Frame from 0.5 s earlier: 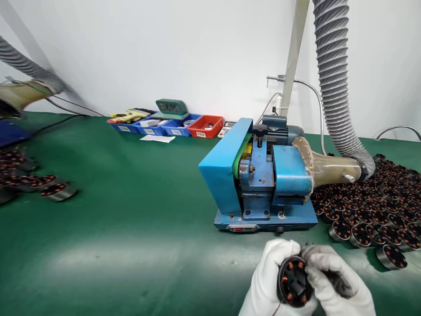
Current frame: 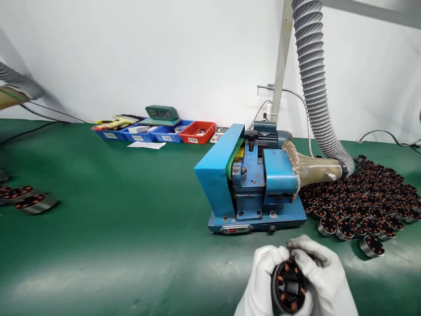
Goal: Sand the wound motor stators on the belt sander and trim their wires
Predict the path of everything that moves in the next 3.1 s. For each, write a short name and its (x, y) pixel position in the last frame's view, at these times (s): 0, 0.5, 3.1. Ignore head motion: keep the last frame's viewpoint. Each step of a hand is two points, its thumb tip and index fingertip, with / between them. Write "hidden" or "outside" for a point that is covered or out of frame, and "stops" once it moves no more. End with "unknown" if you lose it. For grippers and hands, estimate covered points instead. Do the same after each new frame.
black copper-wound motor stator: (288, 286) (278, 237) hidden
black copper-wound motor stator: (327, 226) (327, 226) (281, 313)
right hand: (295, 253)/(292, 245) (275, 243)/(281, 223) (293, 288)/(291, 279)

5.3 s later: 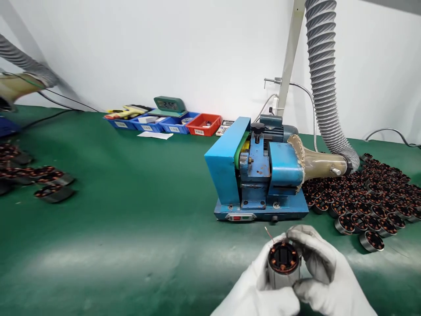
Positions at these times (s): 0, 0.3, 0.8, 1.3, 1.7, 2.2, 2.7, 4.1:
black copper-wound motor stator: (284, 263) (280, 267) (282, 272) (298, 293) (292, 277) (283, 207) (284, 196) (283, 198)
right hand: (295, 277)/(296, 237) (295, 269)/(295, 275) (295, 280)/(295, 280) (313, 253)/(311, 254) (314, 230)/(308, 232) (275, 210)/(281, 202) (281, 193)/(282, 192) (275, 203)/(283, 193)

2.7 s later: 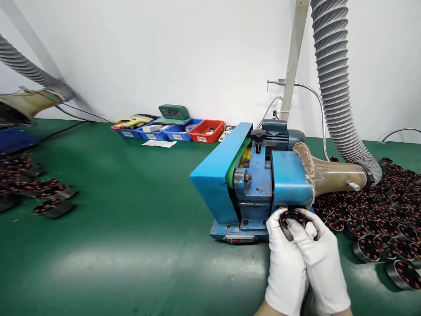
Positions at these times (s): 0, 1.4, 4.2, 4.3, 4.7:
black copper-wound motor stator: (293, 222) (292, 222) hidden hidden (52, 218)
black copper-wound motor stator: (367, 250) (367, 250) outside outside hidden
right hand: (288, 217)/(290, 212) (282, 230)/(291, 213) outside outside outside

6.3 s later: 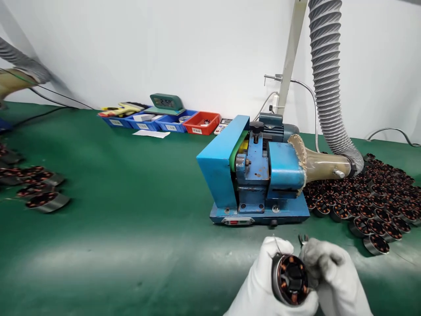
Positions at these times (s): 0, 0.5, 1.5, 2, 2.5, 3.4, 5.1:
black copper-wound motor stator: (290, 279) (296, 315) (283, 205) (285, 201) (285, 268) (284, 231) hidden
black copper-wound motor stator: (376, 245) (376, 245) (376, 245) (376, 245) (376, 245) (376, 245) (357, 256)
left hand: (306, 295)/(294, 257) (301, 298)/(294, 265) (279, 204)/(275, 199) (276, 203)/(279, 199) (290, 274)/(280, 237) (293, 239)/(275, 215) unknown
right hand: (328, 263)/(316, 266) (337, 247)/(325, 249) (276, 210)/(282, 199) (278, 209)/(283, 202) (297, 244)/(295, 243) unknown

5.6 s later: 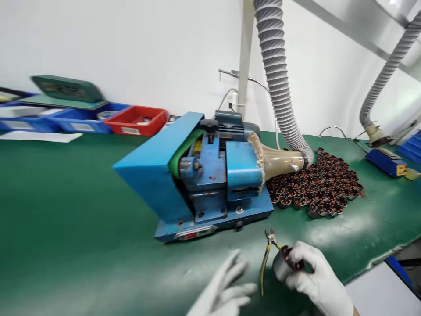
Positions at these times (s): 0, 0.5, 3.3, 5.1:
black copper-wound motor stator: (288, 263) (259, 310) (243, 313) (243, 258)
right hand: (288, 274)/(291, 278) (283, 254)/(278, 265) (258, 282)/(256, 267) (243, 258)/(245, 238)

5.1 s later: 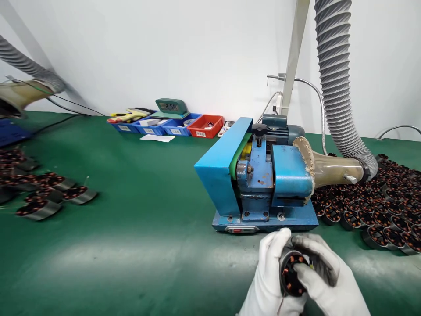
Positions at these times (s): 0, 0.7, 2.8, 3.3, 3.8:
black copper-wound motor stator: (294, 274) (293, 309) hidden hidden hidden
black copper-wound motor stator: (376, 237) (376, 237) (376, 237) (325, 253) outside
left hand: (305, 280)/(284, 238) (299, 301)/(283, 272) unknown
right hand: (292, 271)/(293, 249) (341, 245)/(333, 239) (290, 276)/(294, 258) (318, 247)/(319, 253) (327, 303)/(329, 303)

